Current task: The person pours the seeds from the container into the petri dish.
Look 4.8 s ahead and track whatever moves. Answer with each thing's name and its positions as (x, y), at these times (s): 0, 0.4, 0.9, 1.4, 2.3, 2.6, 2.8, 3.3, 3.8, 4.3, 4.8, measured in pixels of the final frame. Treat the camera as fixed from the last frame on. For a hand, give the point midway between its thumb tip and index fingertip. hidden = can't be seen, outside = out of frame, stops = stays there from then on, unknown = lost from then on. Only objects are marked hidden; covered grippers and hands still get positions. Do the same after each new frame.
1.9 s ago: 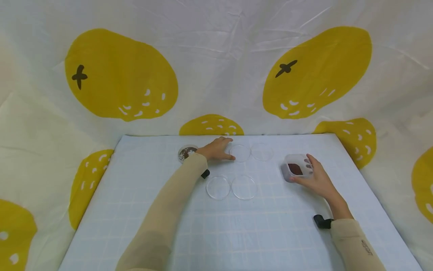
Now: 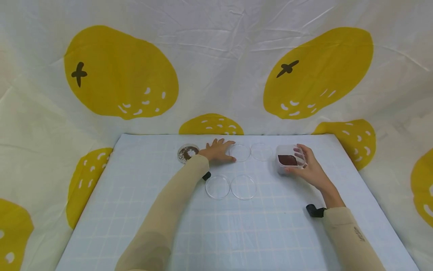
clear plastic seed container: (290, 159) (280, 151) (270, 147) (261, 145) (251, 146) stops
right hand: (293, 156) (283, 149) (272, 146) (263, 144) (254, 143) stops

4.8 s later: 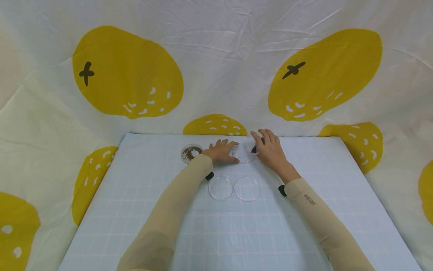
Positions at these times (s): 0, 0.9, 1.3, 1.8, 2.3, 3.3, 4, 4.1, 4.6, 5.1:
clear plastic seed container: (253, 146) (253, 145) (253, 145) (253, 145) (253, 145) (254, 144) (258, 142) (259, 142) (266, 145) (269, 148)

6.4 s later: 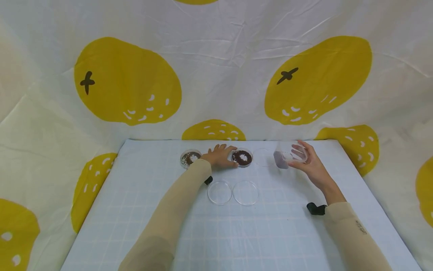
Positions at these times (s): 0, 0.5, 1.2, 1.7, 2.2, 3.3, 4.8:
clear plastic seed container: (290, 156) (307, 164) (312, 171) stops
right hand: (295, 151) (313, 161) (318, 169) (320, 167) (318, 160) (270, 149) (267, 159)

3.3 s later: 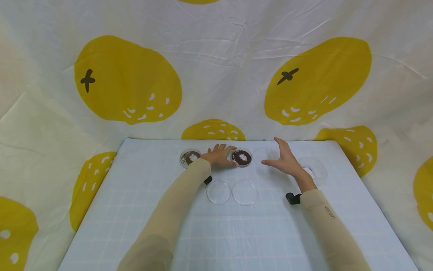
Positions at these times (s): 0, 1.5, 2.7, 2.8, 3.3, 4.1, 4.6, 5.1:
clear petri dish lid: (263, 157) (263, 157) (263, 157) (263, 157) (263, 154) (251, 152) (245, 152) (242, 152)
right hand: (270, 149) (267, 159) (265, 155) (265, 154) (263, 153) (251, 151) (245, 150) (243, 152)

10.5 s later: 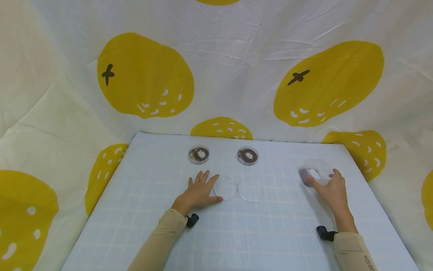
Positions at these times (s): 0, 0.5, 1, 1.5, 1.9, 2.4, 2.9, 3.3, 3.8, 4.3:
clear plastic seed container: (316, 173) (315, 173) (307, 168) (291, 164) (279, 165) (264, 167) (251, 174) (243, 176) (239, 176) (238, 177)
right hand: (324, 175) (322, 174) (313, 168) (296, 165) (283, 166) (265, 169) (254, 174) (246, 177) (241, 179) (239, 180)

